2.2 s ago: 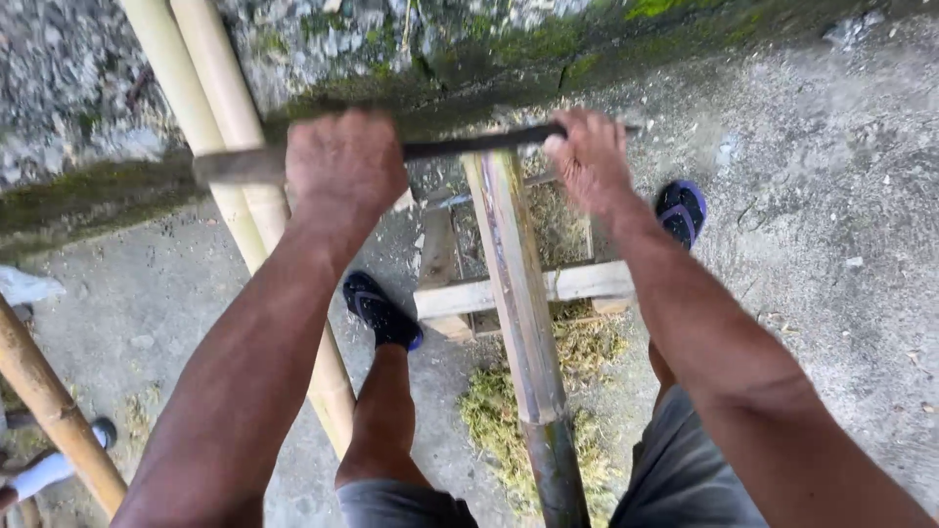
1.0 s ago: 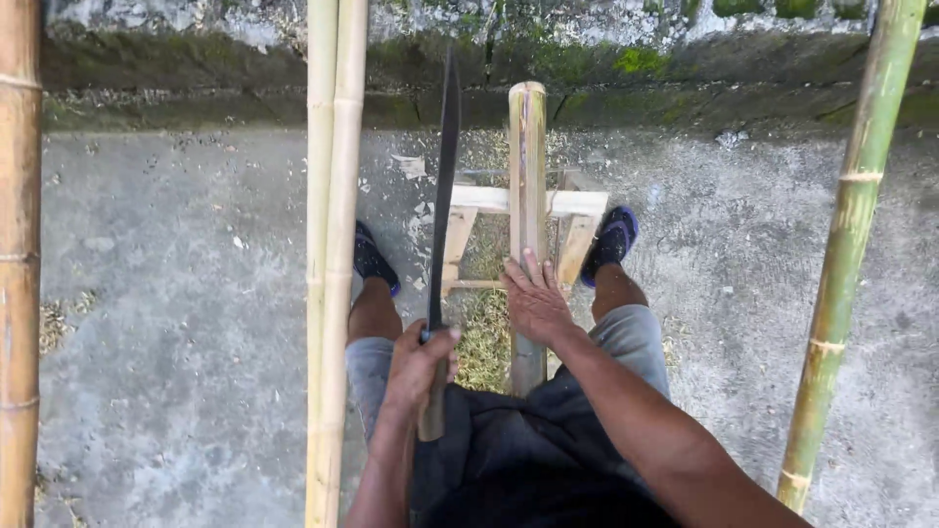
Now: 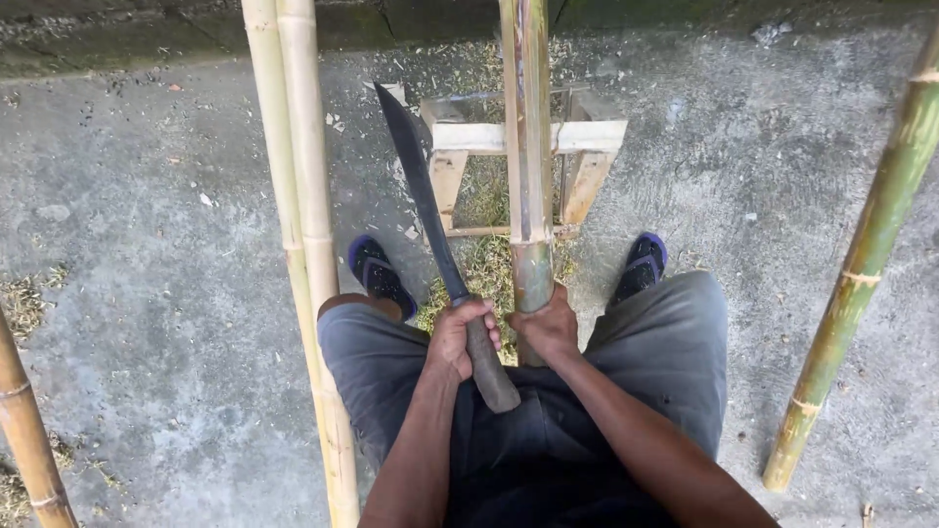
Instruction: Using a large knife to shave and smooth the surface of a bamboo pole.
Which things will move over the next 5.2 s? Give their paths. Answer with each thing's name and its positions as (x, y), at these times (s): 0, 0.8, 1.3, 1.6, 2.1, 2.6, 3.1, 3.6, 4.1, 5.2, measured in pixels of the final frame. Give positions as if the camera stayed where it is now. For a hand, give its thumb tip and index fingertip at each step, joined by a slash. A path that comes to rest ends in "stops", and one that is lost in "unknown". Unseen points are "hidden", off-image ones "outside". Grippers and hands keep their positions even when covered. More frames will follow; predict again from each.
machete with wooden handle: (439, 246) (447, 245) (495, 224) (529, 138) (512, 90) outside outside outside outside outside
left hand: (487, 302)/(486, 305) (492, 294)/(491, 299) (522, 284)/(511, 286) (498, 229)/(472, 217) (440, 105)/(427, 98) (443, 3)/(426, 1) outside outside outside outside
right hand: (507, 318)/(543, 287) (510, 312)/(543, 285) (570, 298)/(585, 271) (616, 184)/(632, 153) (581, 77)/(595, 43) outside outside outside outside outside

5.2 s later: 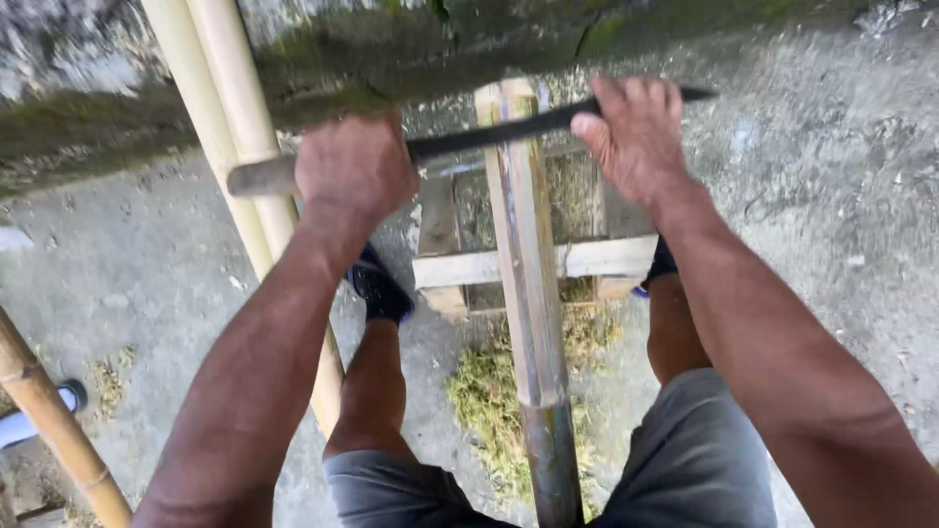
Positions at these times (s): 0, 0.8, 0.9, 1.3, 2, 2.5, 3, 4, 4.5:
machete with wooden handle: (477, 138) (472, 121) (470, 120) (472, 138) (486, 131) (494, 167) (490, 113) (496, 95) (488, 75)
left hand: (380, 148)/(375, 151) (380, 140)/(370, 141) (381, 144)/(369, 138) (388, 152)/(374, 143) (392, 157)/(386, 155) (405, 203)/(390, 194) (398, 136)/(386, 134) (403, 144)/(398, 138) (403, 128)/(396, 125)
right hand: (582, 127)/(593, 76) (568, 105)/(590, 60) (570, 119)/(592, 66) (570, 109)/(588, 70) (571, 113)/(595, 62) (561, 158)/(594, 99) (560, 91)/(592, 36) (545, 98)/(595, 35) (555, 82)/(587, 25)

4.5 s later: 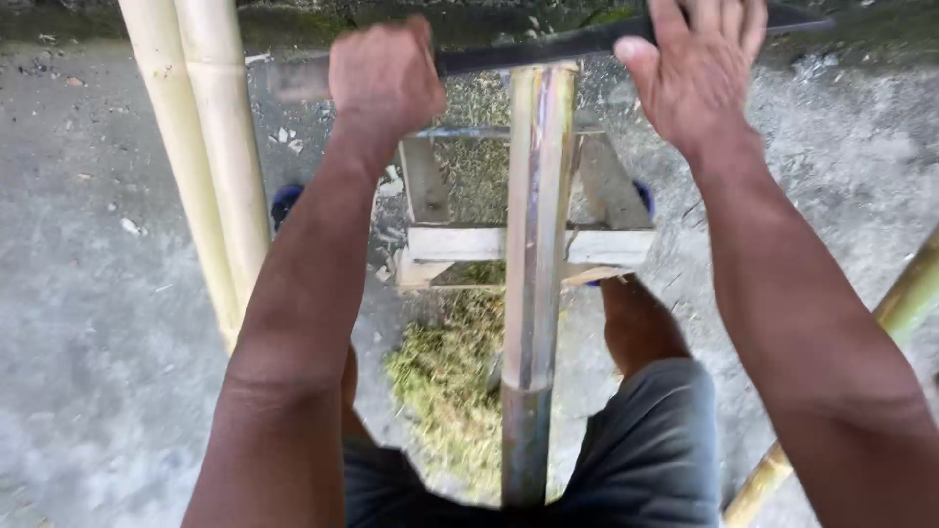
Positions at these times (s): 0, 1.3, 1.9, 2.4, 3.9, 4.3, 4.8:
machete with wooden handle: (528, 51) (541, 72) (532, 93) (537, 80) (511, 76) (512, 111) (514, 75)
left hand: (421, 92)/(411, 87) (428, 113)/(418, 101) (419, 117)/(414, 101) (421, 92)/(417, 84) (448, 120)/(408, 133) (433, 155)/(393, 168) (442, 116)/(389, 131)
right hand: (605, 73)/(637, 20) (594, 71)/(644, 10) (599, 86)/(649, 35) (610, 66)/(652, 18) (586, 60)/(611, 29) (575, 97)/(605, 97) (580, 70)/(608, 57)

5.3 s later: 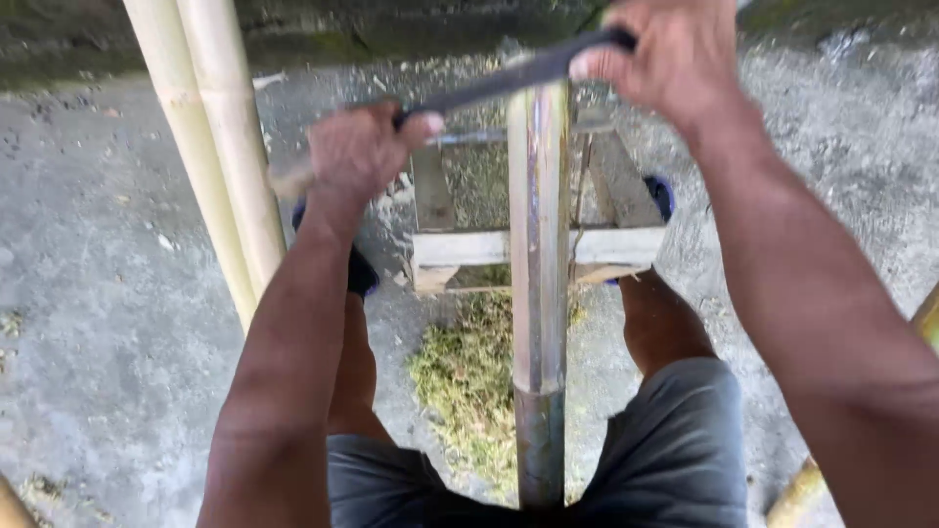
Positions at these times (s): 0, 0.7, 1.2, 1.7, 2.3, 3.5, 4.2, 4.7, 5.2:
machete with wooden handle: (502, 82) (494, 223) (504, 177) (501, 167) (491, 141) (479, 427) (472, 478) (357, 423) (355, 425)
left hand: (440, 127)/(394, 144) (434, 247)/(387, 254) (452, 205)/(394, 225) (460, 198)/(400, 232) (432, 184)/(386, 186) (441, 461)/(405, 443) (428, 508)/(384, 500) (382, 509)/(378, 503) (375, 513)/(373, 510)
right hand: (574, 83)/(603, 76) (567, 228)/(589, 198) (590, 168)/(609, 153) (593, 156)/(610, 129) (570, 138)/(605, 105) (554, 416)/(584, 373) (590, 435)/(622, 382) (494, 211)/(523, 144) (447, 162)/(448, 94)

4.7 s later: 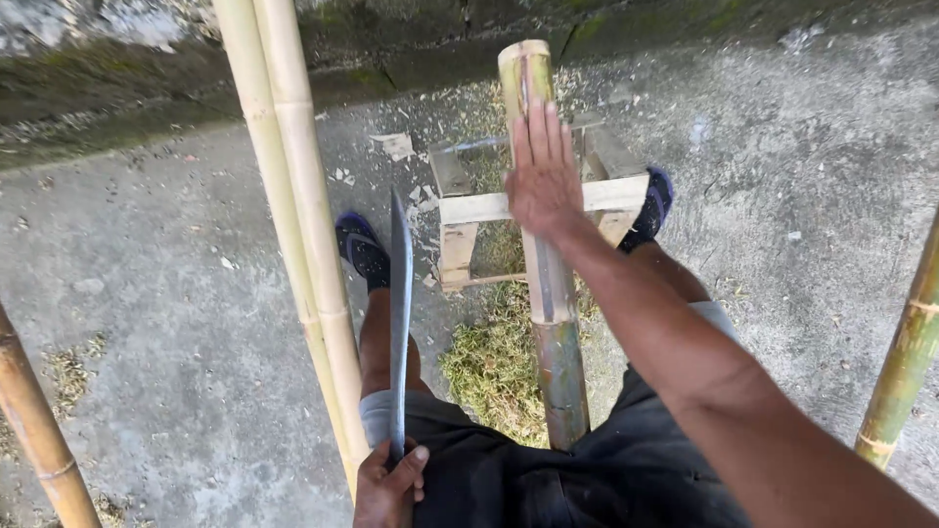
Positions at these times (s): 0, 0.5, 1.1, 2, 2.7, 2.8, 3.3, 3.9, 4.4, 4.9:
machete with wooden handle: (398, 374) (396, 367) (450, 393) (436, 401) (445, 343) (441, 334) (451, 347) (453, 349) (454, 362) (449, 348)
partly shaved bamboo pole: (546, 261) (546, 261) (546, 261) (537, 241) (546, 259) (541, 259) (533, 248) stops
left hand: (423, 450)/(419, 449) (417, 441)/(415, 445) (458, 461)/(438, 452) (482, 428)/(463, 416) (485, 381)/(473, 374) (483, 375)/(470, 367) (488, 376)/(477, 369) (487, 376)/(478, 369) (488, 386)/(475, 374) (485, 375)/(473, 369)
right hand: (505, 166)/(523, 108) (466, 124)/(464, 77) (500, 352)/(511, 312) (521, 389)/(582, 351) (533, 400)/(551, 368) (535, 408)/(538, 372) (533, 399)/(547, 362) (529, 390)/(555, 358) (532, 398)/(541, 361) (529, 393)/(545, 360)

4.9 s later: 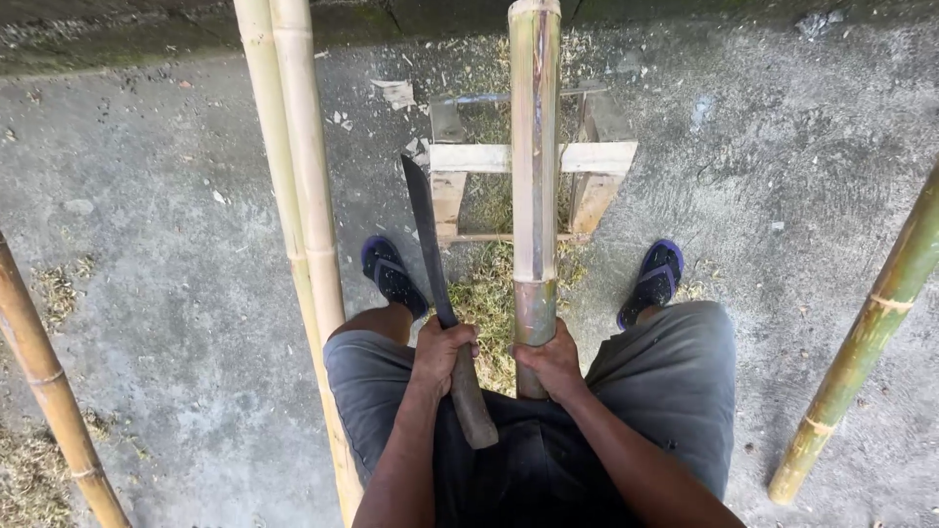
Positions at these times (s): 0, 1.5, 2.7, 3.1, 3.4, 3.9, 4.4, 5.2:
machete with wooden handle: (442, 301) (406, 405) (528, 292) (513, 95) outside outside (505, 2) (514, 82)
left hand: (474, 329)/(464, 323) (406, 460)/(408, 483) (485, 314)/(458, 315) (469, 114)/(439, 133) (467, 26)/(433, 58) (464, 18)/(435, 45) (459, 38)/(429, 61) (465, 101)/(432, 116)
right hand: (516, 351)/(535, 323) (668, 373)/(675, 352) (626, 284)/(647, 256) (595, 79)/(639, 64) outside outside outside (586, 77)/(606, 52)

